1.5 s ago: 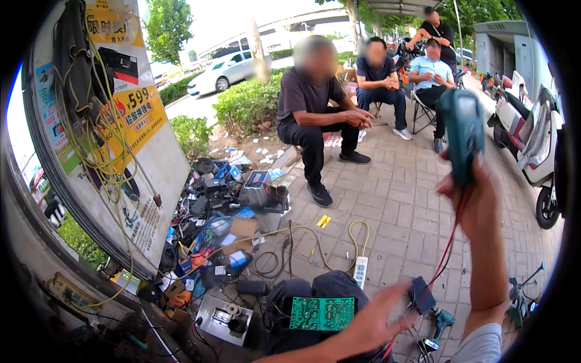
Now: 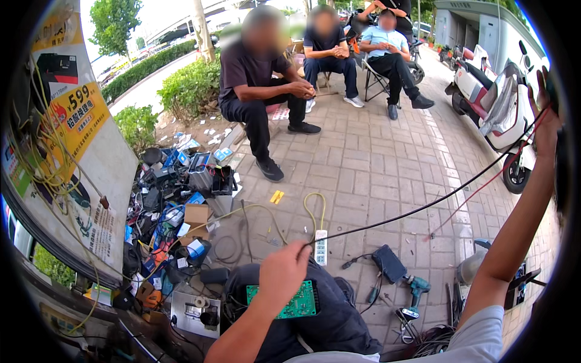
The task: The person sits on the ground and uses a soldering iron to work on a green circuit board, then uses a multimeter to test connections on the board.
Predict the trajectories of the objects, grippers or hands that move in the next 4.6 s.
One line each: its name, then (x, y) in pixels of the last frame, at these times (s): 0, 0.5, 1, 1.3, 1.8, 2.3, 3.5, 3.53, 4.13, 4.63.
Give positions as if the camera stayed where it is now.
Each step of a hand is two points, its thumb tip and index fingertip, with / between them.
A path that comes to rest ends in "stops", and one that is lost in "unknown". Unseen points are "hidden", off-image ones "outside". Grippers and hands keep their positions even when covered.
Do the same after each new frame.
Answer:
teal digital multimeter: hidden (363, 241) (315, 258) (315, 262) (339, 250) (290, 262) (184, 270) (189, 272) (214, 272) (195, 261)
black test probe with lead: (350, 232) (269, 200) (287, 207) (296, 209) (319, 246) (261, 249) (156, 259) (163, 261) (188, 257) (171, 252)
red test probe with lead: hidden hidden hidden hidden (333, 294) (314, 302) (278, 273) (270, 273) (245, 281) (169, 251)
left hand: (309, 253)/(307, 247) (280, 241)/(279, 224) (288, 259)/(282, 235) (290, 263)/(284, 234) (312, 299)/(305, 264) (285, 265)/(294, 250) (178, 279)/(172, 255) (185, 280)/(179, 256) (216, 283)/(212, 258) (192, 276)/(195, 244)

